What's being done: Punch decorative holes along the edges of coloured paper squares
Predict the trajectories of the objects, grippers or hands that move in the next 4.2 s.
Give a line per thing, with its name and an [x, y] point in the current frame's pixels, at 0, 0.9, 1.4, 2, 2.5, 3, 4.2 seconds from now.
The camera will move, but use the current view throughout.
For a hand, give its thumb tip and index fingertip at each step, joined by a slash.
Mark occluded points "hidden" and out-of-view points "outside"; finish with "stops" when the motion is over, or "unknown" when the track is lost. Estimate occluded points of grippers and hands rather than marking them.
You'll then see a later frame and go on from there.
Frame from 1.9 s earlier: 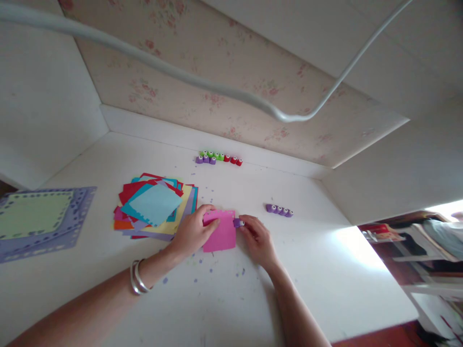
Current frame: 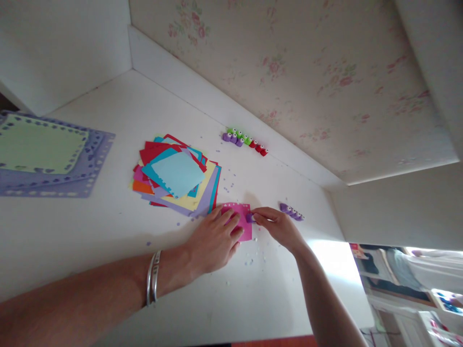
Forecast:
pink paper square: [237, 222] [239, 222] [239, 223] [242, 222] [243, 223] [241, 222] [253, 211]
purple craft punch: [250, 217] [249, 216] [262, 221] [271, 212] [281, 205] hidden [281, 205]
purple craft punch: [239, 143] [239, 143] [239, 143] [239, 143] [239, 143] [239, 143] [264, 214]
left hand: [241, 243]/[243, 230] [241, 243]/[244, 232] [243, 244]/[246, 231] [243, 244]/[247, 231] [244, 244]/[248, 231] [243, 244]/[248, 229] [243, 227]/[249, 221]
right hand: [256, 216]/[250, 216] [252, 216]/[247, 218] [270, 219]/[263, 218] [279, 216]/[272, 209] [287, 207]/[282, 194] [247, 151]/[245, 137] [274, 221]/[269, 211]

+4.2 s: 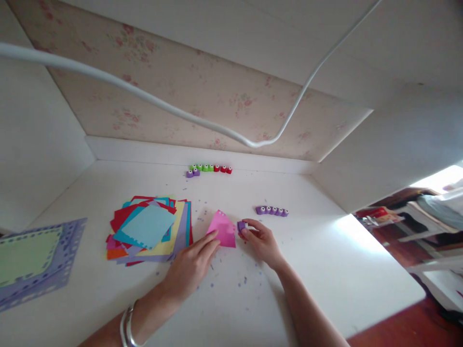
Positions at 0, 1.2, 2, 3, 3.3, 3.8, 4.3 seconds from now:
pink paper square: [221, 230] [218, 227] [220, 228] [219, 241] [220, 244] stops
purple craft punch: [242, 227] [240, 231] [240, 232] [235, 237] [233, 238] stops
left hand: [215, 250]/[221, 241] [209, 248]/[221, 239] [208, 251]/[223, 242] [224, 260]/[226, 250] [222, 259]/[224, 250] [221, 263]/[224, 254] [222, 266]/[223, 256]
right hand: [244, 230]/[242, 223] [241, 236]/[239, 227] [240, 237]/[238, 227] [242, 231]/[237, 228] [236, 235]/[234, 236] [234, 237]/[232, 238] [233, 238]/[233, 237]

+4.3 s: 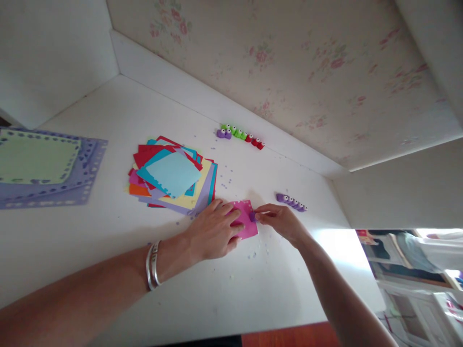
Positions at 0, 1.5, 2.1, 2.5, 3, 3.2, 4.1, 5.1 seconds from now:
pink paper square: [243, 220] [245, 220] [244, 220] [246, 220] [240, 217] [241, 218] [239, 211] [239, 212]
purple craft punch: [252, 216] [269, 209] [276, 194] hidden hidden hidden [276, 194] [276, 194]
purple craft punch: [228, 135] [228, 135] [228, 135] [228, 135] [230, 138] [239, 155] [259, 208] [255, 212]
left hand: [242, 238]/[243, 229] [244, 239]/[249, 227] [244, 238]/[246, 227] [243, 238]/[249, 226] [237, 218]/[239, 206] [237, 218]/[236, 200] [238, 204]/[235, 183] [237, 205]/[236, 186]
right hand: [256, 215]/[254, 214] [275, 210]/[270, 207] [280, 196]/[274, 186] [242, 152]/[239, 140] [232, 139]/[228, 135] [243, 157]/[240, 153] [264, 215]/[265, 206] [259, 219]/[260, 210]

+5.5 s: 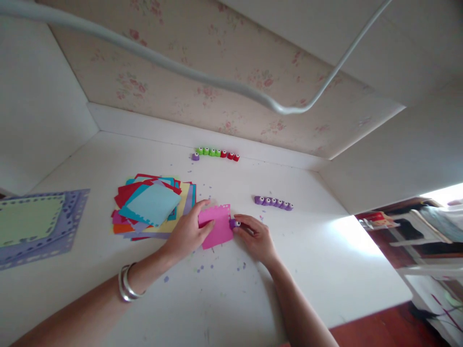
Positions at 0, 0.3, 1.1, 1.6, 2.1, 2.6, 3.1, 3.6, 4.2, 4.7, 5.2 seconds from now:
purple craft punch: [234, 224] [232, 225] [229, 228] [230, 228] [227, 228] [226, 228] [235, 230] [243, 220] [251, 198] hidden hidden
purple craft punch: [195, 157] [195, 157] [195, 157] [195, 157] [195, 157] [195, 157] [195, 157] [195, 157] [195, 157] [195, 157] [203, 168]
left hand: [213, 220]/[211, 202] [214, 222]/[212, 204] [222, 247]/[221, 230] [220, 244]/[221, 231] [220, 245]/[220, 232] [220, 247]/[219, 233] [220, 245]/[221, 233] [220, 245]/[221, 232] [220, 246]/[221, 232] [221, 247]/[222, 231] [218, 241]/[221, 227]
right hand: [235, 229]/[234, 221] [234, 231]/[230, 223] [236, 232]/[230, 225] [235, 224]/[233, 221] [233, 225]/[231, 224] [230, 227]/[226, 227] [240, 226]/[237, 228] [246, 221]/[242, 213] [252, 201]/[248, 190] [205, 166]/[201, 156] [202, 166]/[200, 167]

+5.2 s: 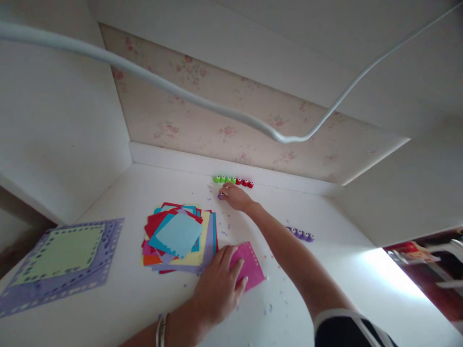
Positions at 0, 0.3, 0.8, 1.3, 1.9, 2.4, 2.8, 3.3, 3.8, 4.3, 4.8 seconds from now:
pink paper square: [247, 267] [247, 268] [243, 267] [248, 277] [243, 266] stops
purple craft punch: [221, 196] [248, 217] [268, 248] [266, 249] [266, 250] [261, 254] [260, 256] [261, 257] [261, 257] [260, 259] [256, 261]
left hand: [243, 277]/[245, 261] [242, 268]/[240, 249] [236, 264]/[238, 249] [246, 267]/[240, 246] [243, 254]/[241, 257] [244, 252]/[243, 255] [242, 252]/[241, 253] [242, 252]/[240, 254] [241, 252]/[241, 253] [241, 252]/[241, 252] [246, 258]/[237, 240]
right hand: [222, 195]/[220, 195] [251, 219]/[247, 213] [273, 250]/[269, 243] [270, 251]/[266, 244] [270, 253]/[266, 246] [265, 260]/[262, 249] [263, 263]/[261, 252] [264, 263]/[260, 252] [264, 262]/[260, 251] [262, 264]/[258, 254] [261, 268]/[255, 258]

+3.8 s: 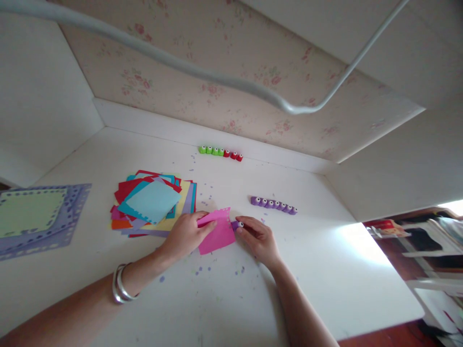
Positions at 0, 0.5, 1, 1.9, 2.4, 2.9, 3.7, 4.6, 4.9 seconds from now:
purple craft punch: [237, 226] [235, 227] [230, 230] [223, 233] [222, 234] [223, 233] [246, 234] [249, 198] [253, 201]
left hand: [215, 220]/[217, 221] [215, 220]/[216, 220] [220, 226]/[214, 210] [221, 263]/[225, 243] [223, 264]/[224, 244] [223, 265]/[223, 246] [224, 264]/[226, 244] stops
right hand: [239, 230]/[236, 221] [236, 232]/[233, 222] [234, 235]/[230, 226] [233, 233]/[230, 229] [231, 234]/[229, 229] [230, 234]/[230, 231] [250, 229]/[249, 225] [251, 200]/[246, 199] [253, 203]/[249, 195]

